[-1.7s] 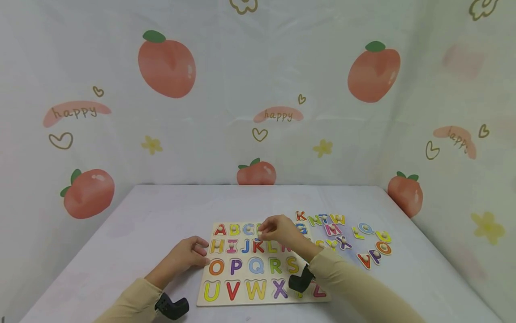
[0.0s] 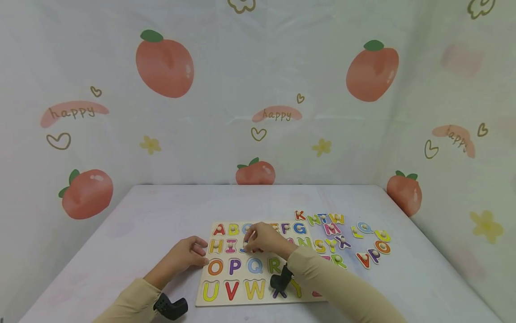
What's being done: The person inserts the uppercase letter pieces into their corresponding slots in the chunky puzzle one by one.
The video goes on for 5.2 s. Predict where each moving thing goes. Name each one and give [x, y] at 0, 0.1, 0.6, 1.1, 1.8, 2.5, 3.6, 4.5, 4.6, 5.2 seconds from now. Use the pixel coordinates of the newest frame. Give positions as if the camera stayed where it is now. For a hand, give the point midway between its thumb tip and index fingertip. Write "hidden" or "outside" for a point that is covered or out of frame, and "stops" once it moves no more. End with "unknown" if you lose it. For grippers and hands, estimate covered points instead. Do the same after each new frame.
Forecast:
red letter K piece: [300, 215] [300, 215] [300, 215] [300, 215] [300, 216] [300, 215] [268, 224] [256, 246] stops
right hand: [242, 248] [242, 247] [266, 229] [300, 212] [296, 211] [296, 216] [263, 226] [251, 247] stops

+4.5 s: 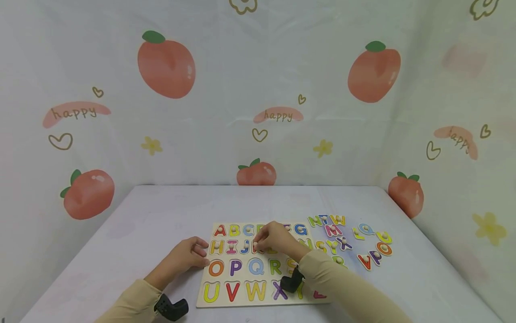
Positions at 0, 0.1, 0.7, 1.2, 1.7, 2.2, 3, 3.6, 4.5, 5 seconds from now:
yellow letter L piece: [358, 235] [358, 235] [358, 235] [358, 235] [358, 235] [358, 235] [357, 233] [341, 221] [278, 240] [271, 246]
right hand: [251, 248] [251, 248] [252, 248] [264, 231] [304, 213] [344, 218] [356, 235] [340, 224] [275, 242] [267, 249]

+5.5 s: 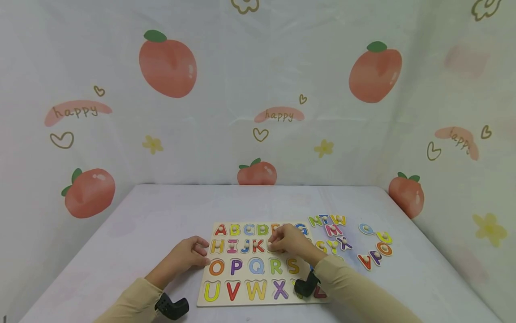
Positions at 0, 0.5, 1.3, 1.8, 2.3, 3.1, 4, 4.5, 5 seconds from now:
pink letter M piece: [333, 231] [333, 231] [333, 231] [333, 231] [332, 231] [318, 221] [287, 245] stops
right hand: [267, 249] [266, 249] [304, 223] [331, 223] [331, 231] [317, 223] [287, 247] stops

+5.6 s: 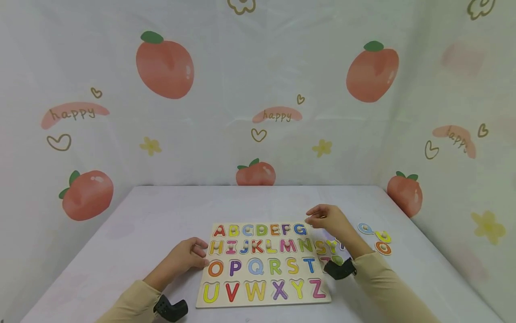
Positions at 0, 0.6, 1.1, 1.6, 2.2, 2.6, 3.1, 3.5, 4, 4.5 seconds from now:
green letter N piece: [314, 221] [314, 221] [314, 221] [314, 221] [313, 216] [305, 232] [304, 245] stops
right hand: [305, 220] [333, 226] [320, 221] [314, 222] [313, 219] [306, 234] [303, 246] stops

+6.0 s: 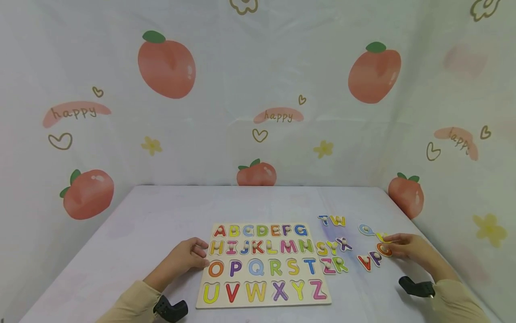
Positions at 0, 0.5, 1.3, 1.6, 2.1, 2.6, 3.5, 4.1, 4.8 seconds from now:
orange letter O piece: [384, 249] [383, 249] [320, 222] [278, 232] [231, 254] [217, 267] stops
right hand: [382, 245] [383, 249] [318, 223] [277, 234] [229, 257] [214, 268] [210, 272] [210, 272] [271, 235]

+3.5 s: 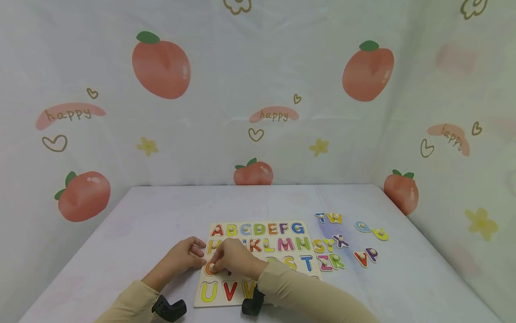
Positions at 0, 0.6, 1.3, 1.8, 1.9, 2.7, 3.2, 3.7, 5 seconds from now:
purple letter P piece: [372, 255] [372, 255] [372, 255] [372, 255] [372, 255] [371, 254] [371, 247] [325, 232] [231, 266]
right hand: [208, 271] [207, 271] [268, 234] [335, 221] [344, 222] [371, 251] [371, 248] [323, 233] [229, 269]

